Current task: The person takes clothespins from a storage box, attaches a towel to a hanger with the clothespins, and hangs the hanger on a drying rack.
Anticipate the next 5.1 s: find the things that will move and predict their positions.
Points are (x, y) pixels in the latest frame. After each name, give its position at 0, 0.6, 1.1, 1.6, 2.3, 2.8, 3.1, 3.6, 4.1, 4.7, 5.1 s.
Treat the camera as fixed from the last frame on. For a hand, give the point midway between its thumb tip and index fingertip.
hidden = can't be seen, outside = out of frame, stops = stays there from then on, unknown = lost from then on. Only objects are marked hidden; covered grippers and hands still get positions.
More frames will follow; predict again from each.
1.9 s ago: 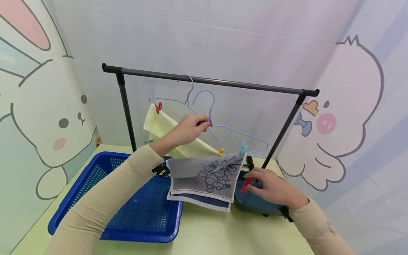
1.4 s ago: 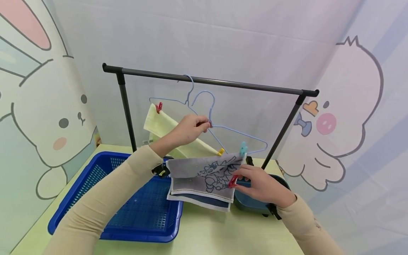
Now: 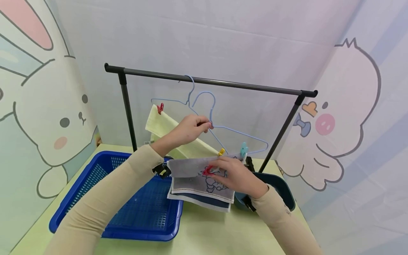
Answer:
red clothespin: (208, 171) (198, 166) (191, 162) (186, 161) (183, 161) (180, 161) stops
right hand: (210, 174) (199, 170) (194, 164) (189, 163) (184, 163) (181, 163) stops

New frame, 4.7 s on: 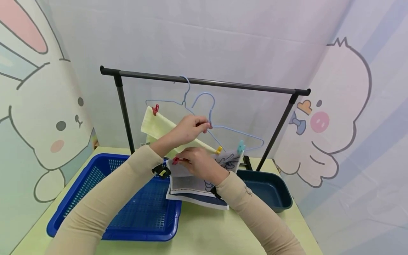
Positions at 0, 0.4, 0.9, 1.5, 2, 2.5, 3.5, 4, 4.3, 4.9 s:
red clothespin: (176, 161) (176, 160) (176, 158) (175, 158) (175, 158) (175, 159) (176, 160) (179, 159) (185, 159) (200, 165)
light blue wire hanger: (210, 132) (210, 132) (211, 132) (210, 133) (210, 133) (210, 133) (211, 135) (215, 137) (222, 137) (237, 141)
gray towel with dragon print: (201, 181) (201, 180) (201, 180) (201, 181) (201, 182) (201, 182) (203, 183) (206, 185) (213, 186) (230, 190)
turquoise clothespin: (241, 147) (241, 149) (241, 150) (241, 151) hidden hidden (243, 155) (248, 157) (255, 158) (273, 163)
left hand: (210, 127) (210, 128) (209, 128) (209, 129) (209, 129) (209, 130) (211, 131) (212, 134) (212, 136) (228, 142)
right hand: (176, 163) (176, 161) (178, 160) (199, 158) (217, 153) (231, 146) (242, 142) (248, 145) (256, 146) (274, 150)

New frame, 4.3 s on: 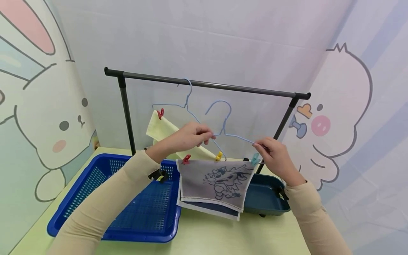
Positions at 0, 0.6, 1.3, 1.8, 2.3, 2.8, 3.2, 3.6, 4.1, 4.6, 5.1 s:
red clothespin: (186, 159) (201, 165) (213, 151) (227, 147) (240, 138) (243, 137) (235, 135) (224, 132) (213, 129) (208, 127) (207, 129)
light blue wire hanger: (222, 138) (238, 143) (258, 127) (274, 122) (292, 117) (289, 119) (272, 118) (258, 114) (244, 111) (237, 109) (234, 112)
gray towel with dragon print: (214, 187) (230, 190) (242, 182) (257, 179) (272, 175) (275, 176) (262, 170) (251, 166) (241, 162) (237, 159) (235, 160)
turquoise clothespin: (256, 159) (273, 165) (292, 152) (311, 150) (330, 148) (329, 150) (308, 146) (292, 141) (276, 135) (269, 132) (265, 135)
left hand: (213, 137) (229, 143) (244, 125) (259, 121) (276, 114) (274, 115) (260, 114) (246, 111) (232, 107) (225, 106) (222, 109)
right hand: (256, 148) (274, 152) (296, 137) (316, 132) (338, 129) (335, 131) (314, 129) (295, 124) (278, 119) (270, 116) (265, 119)

